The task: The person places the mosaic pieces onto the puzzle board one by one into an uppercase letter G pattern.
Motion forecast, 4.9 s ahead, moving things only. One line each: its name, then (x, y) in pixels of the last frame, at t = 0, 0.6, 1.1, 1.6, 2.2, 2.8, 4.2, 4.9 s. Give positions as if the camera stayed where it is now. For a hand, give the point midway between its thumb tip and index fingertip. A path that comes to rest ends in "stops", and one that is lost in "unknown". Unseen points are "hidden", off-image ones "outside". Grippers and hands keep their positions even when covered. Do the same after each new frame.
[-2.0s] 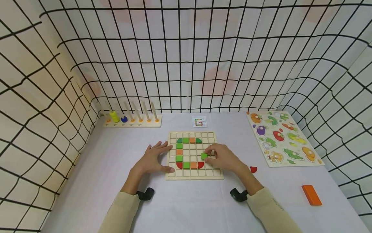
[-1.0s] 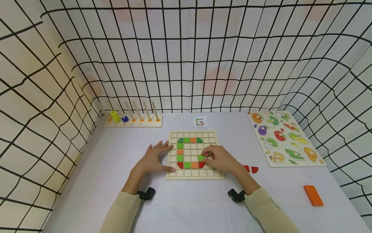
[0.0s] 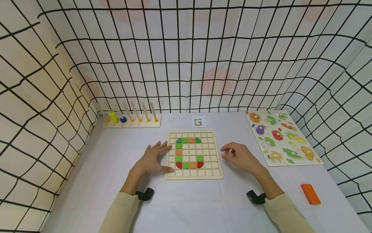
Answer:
red quarter-circle mosaic piece: (252, 169) (252, 169) (252, 169) (252, 169) (250, 164) (247, 160) (211, 150) (199, 149)
right hand: (224, 154) (239, 159) (252, 165) (255, 168) (252, 165) (248, 162) (212, 152) (201, 150)

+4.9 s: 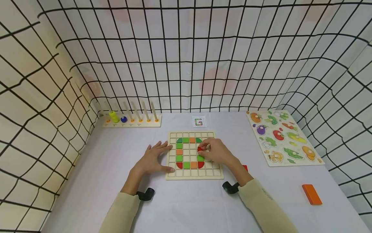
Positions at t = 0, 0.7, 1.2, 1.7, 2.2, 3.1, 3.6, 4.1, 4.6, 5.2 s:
red quarter-circle mosaic piece: (245, 168) (245, 168) (245, 168) (245, 168) (245, 168) (245, 168) (245, 168) (242, 168) (236, 165) (231, 158)
right hand: (202, 150) (201, 151) (201, 151) (200, 151) (201, 151) (225, 150) (240, 156) (245, 165) (239, 165) (235, 159)

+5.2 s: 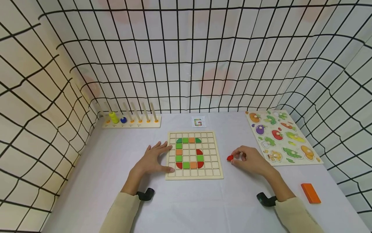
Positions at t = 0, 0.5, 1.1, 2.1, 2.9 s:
red quarter-circle mosaic piece: (230, 158) (220, 151) (207, 148) (194, 151) (193, 152)
right hand: (234, 159) (224, 152) (211, 149) (197, 151) (197, 152)

